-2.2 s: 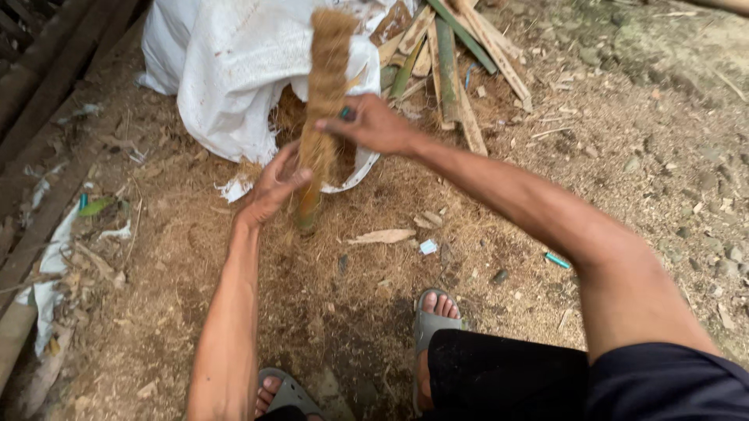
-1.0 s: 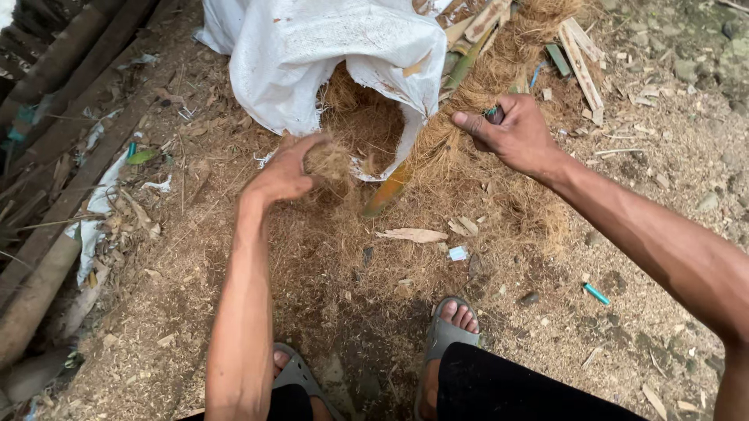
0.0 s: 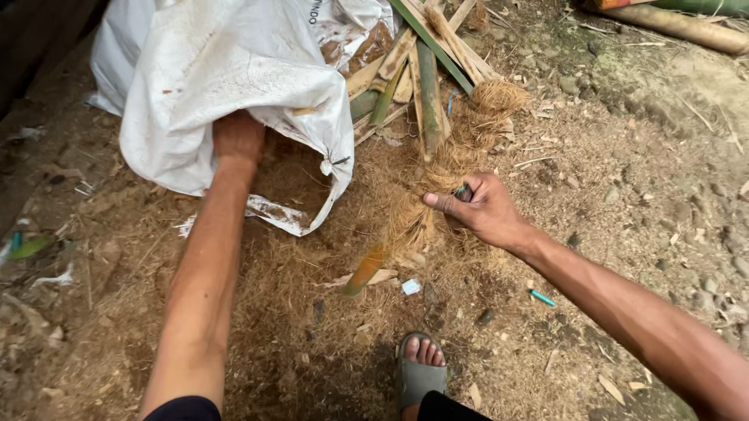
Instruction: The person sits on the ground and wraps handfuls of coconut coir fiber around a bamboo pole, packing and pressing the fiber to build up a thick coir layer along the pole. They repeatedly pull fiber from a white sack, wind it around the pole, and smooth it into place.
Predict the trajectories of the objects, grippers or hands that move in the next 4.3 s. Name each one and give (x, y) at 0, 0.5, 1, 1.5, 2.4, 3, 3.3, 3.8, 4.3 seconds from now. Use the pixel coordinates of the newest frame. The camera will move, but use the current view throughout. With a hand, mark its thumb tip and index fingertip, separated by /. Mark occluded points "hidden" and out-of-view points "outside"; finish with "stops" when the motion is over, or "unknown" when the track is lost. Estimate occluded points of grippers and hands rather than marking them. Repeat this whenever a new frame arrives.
coir-wrapped bamboo pole: (439, 185) (429, 186) (394, 188) (364, 195) (358, 221) (357, 226) (366, 224) (377, 218) (379, 212)
thread spool with teal core: (463, 192) (453, 198) (419, 194) (393, 193) (379, 208) (377, 219) (384, 212) (395, 206) (399, 205)
handful of coir fiber: hidden hidden (290, 240) (218, 218) (298, 255) (323, 219) (307, 241) (294, 243) (46, 291)
left hand: (252, 114)/(247, 105) (270, 146)/(265, 144) (306, 274)/(294, 261) (225, 235)/(168, 207) (303, 251)/(273, 219) (327, 233)/(307, 215) (291, 223)/(275, 209) (266, 240)/(254, 214) (32, 295)/outside
right hand: (432, 200)/(458, 223) (423, 207)/(454, 228) (391, 208)/(425, 221) (366, 204)/(397, 218) (350, 225)/(362, 217) (343, 242)/(368, 216) (355, 229)/(362, 207) (367, 223)/(379, 197) (366, 220)/(376, 201)

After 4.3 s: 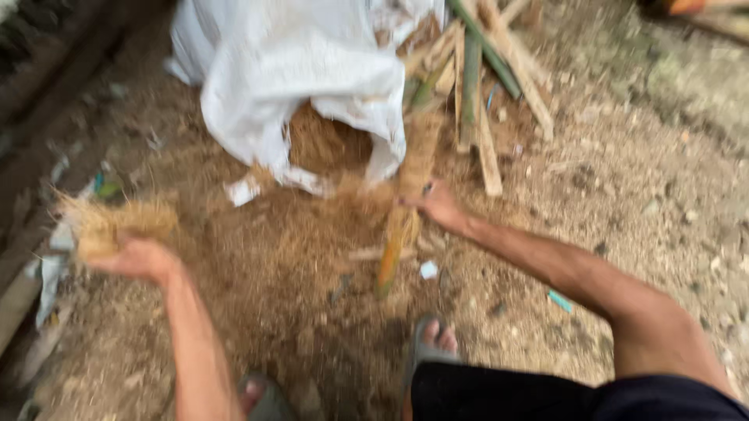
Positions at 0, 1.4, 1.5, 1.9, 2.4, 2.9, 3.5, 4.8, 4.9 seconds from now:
coir-wrapped bamboo pole: (407, 193) (350, 144) (348, 140) (351, 143) (353, 146) (358, 143) (332, 147) (327, 162) (318, 162)
thread spool with teal core: (427, 188) (377, 126) (376, 125) (378, 133) (376, 147) (385, 142) (373, 141) hidden hidden
handful of coir fiber: (119, 220) (341, 187) (339, 186) (339, 182) (346, 187) (346, 187) (331, 178) (326, 201) (322, 198)
left hand: (110, 221)/(70, 235) (344, 217)/(345, 172) (347, 217)/(340, 170) (358, 195)/(305, 155) (364, 200)/(341, 185) (361, 196)/(321, 132) (346, 190)/(341, 187) (353, 204)/(347, 199) (352, 200)/(346, 200)
right hand: (394, 198)/(405, 182) (332, 143)/(343, 145) (331, 139)/(339, 144) (339, 142)/(343, 155) (336, 164)/(355, 182) (339, 158)/(359, 176) (342, 146)/(347, 152) (347, 184)/(356, 190) (348, 179)/(352, 188)

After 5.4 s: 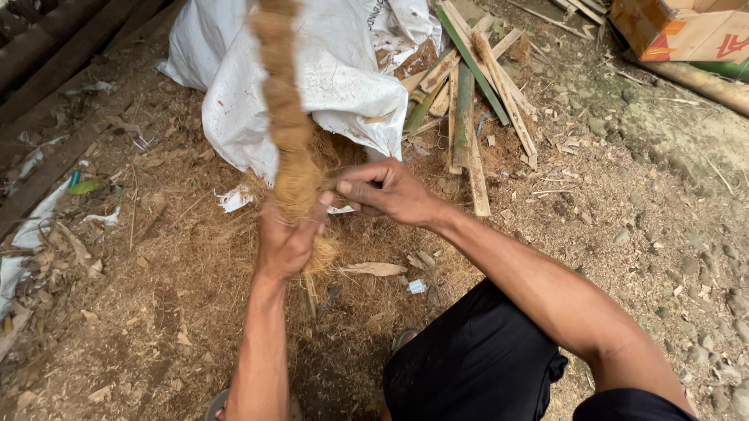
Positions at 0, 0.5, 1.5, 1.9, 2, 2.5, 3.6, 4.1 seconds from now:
coir-wrapped bamboo pole: (295, 170) (266, 158) (274, 158) (277, 193) (267, 194) (292, 241) (269, 165) (294, 233)
thread spool with teal core: hidden (384, 160) hidden hidden hidden hidden (331, 200) (349, 251)
handful of coir fiber: (298, 201) (272, 182) hidden hidden hidden hidden hidden hidden
left hand: (331, 202)/(328, 207) (304, 177)/(292, 141) (276, 171)/(269, 161) (271, 187)/(281, 165) (269, 184)/(276, 180) (302, 230)/(311, 226) (262, 187)/(259, 166) (314, 224)/(297, 241)
right hand: (345, 193)/(331, 198) (354, 162)/(348, 162) (322, 250)/(339, 241) (337, 266)/(349, 264) (353, 258)/(367, 260) (357, 208)/(387, 199) (305, 211)/(318, 190) (339, 259)/(345, 260)

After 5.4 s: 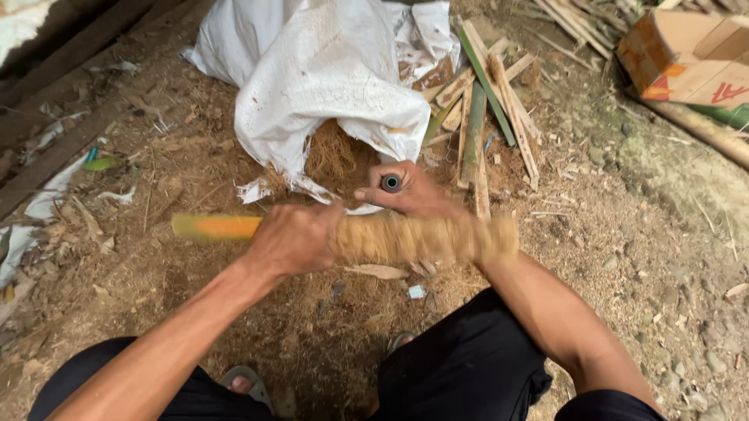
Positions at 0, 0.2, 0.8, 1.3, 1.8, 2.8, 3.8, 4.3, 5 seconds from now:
coir-wrapped bamboo pole: (342, 236) (320, 169) (347, 169) (348, 158) (345, 158) (311, 244) (323, 238) (322, 172) (324, 219)
thread spool with teal core: (391, 182) (363, 206) (391, 186) (390, 177) (399, 168) (374, 218) (379, 209) (374, 208) (368, 206)
left hand: (318, 230)/(325, 223) (320, 192)/(305, 163) (334, 212)/(321, 153) (322, 169)/(327, 123) (328, 195)/(325, 148) (324, 223)/(320, 225) (328, 224)/(313, 233) (304, 184)/(302, 165) (311, 229)/(324, 194)
right hand: (361, 197)/(376, 208) (333, 212)/(353, 220) (348, 182)/(368, 203) (348, 171)/(368, 191) (357, 164)/(375, 184) (359, 226)/(377, 229) (354, 221)/(373, 220) (351, 227)/(355, 234) (344, 223)/(362, 213)

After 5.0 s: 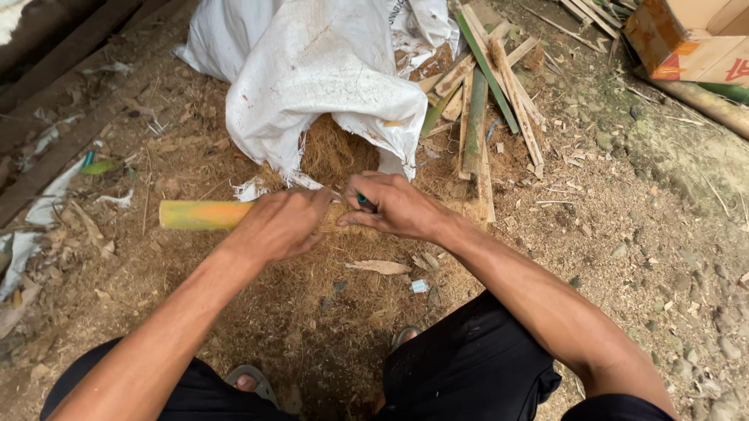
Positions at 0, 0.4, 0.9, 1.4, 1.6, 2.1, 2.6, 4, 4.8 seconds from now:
coir-wrapped bamboo pole: (322, 216) (310, 229) (310, 239) (308, 154) (309, 190) (312, 239) (335, 152) (404, 106) (395, 101)
thread spool with teal core: (365, 202) (364, 247) (359, 223) (354, 201) (339, 237) (360, 218) (374, 182) (415, 140) (401, 145)
handful of coir fiber: hidden hidden hidden hidden hidden hidden hidden (323, 225) (268, 157)
left hand: (309, 227)/(321, 191) (297, 219)/(286, 222) (327, 224)/(306, 224) (295, 179)/(286, 166) (281, 198)/(280, 190) (322, 228)/(314, 227) (321, 189)/(313, 177) (333, 237)/(302, 197) (230, 190)/(238, 122)
right hand: (341, 221)/(359, 210) (350, 257)/(363, 253) (349, 235)/(362, 232) (327, 210)/(345, 215) (326, 237)/(330, 241) (341, 246)/(352, 232) (348, 168)/(360, 165) (382, 141)/(387, 129) (369, 145)/(377, 127)

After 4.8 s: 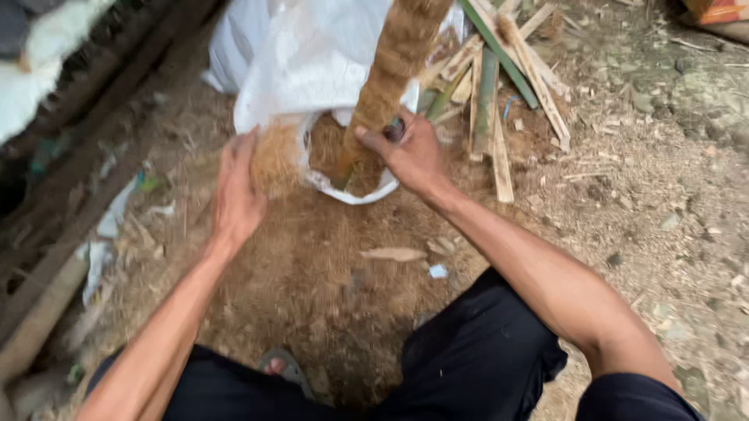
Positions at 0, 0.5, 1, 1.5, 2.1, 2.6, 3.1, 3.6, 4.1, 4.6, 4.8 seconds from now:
coir-wrapped bamboo pole: (384, 88) (398, 80) (397, 85) (386, 81) (374, 89) (383, 95) (376, 99) (371, 104) (347, 88) (376, 105) (392, 118)
thread spool with teal core: (394, 130) (404, 123) (400, 127) (390, 132) (380, 129) (395, 126) (382, 133) (376, 142) (359, 154) (370, 152) hidden
handful of coir fiber: (277, 156) (260, 148) (281, 140) (285, 157) (322, 147) (344, 156) (337, 159) (332, 169) (322, 154) (322, 170) (333, 179)
left hand: (249, 189)/(247, 126) (249, 170)/(243, 118) (280, 165)/(251, 113) (280, 139)/(276, 147) (301, 169)/(311, 122) (322, 199)/(343, 150) (346, 181)/(318, 128) (327, 197)/(315, 148) (322, 172)/(309, 139) (328, 183)/(324, 144) (333, 195)/(334, 139)
right hand: (362, 132)/(372, 115) (369, 126)/(379, 125) (368, 132)/(377, 141) (353, 137)/(372, 148) (353, 133)/(368, 145) (365, 124)/(390, 142) (351, 132)/(363, 147) (345, 142)/(355, 158) (329, 172)/(346, 155) (337, 180)/(343, 160) (349, 194)/(341, 140)

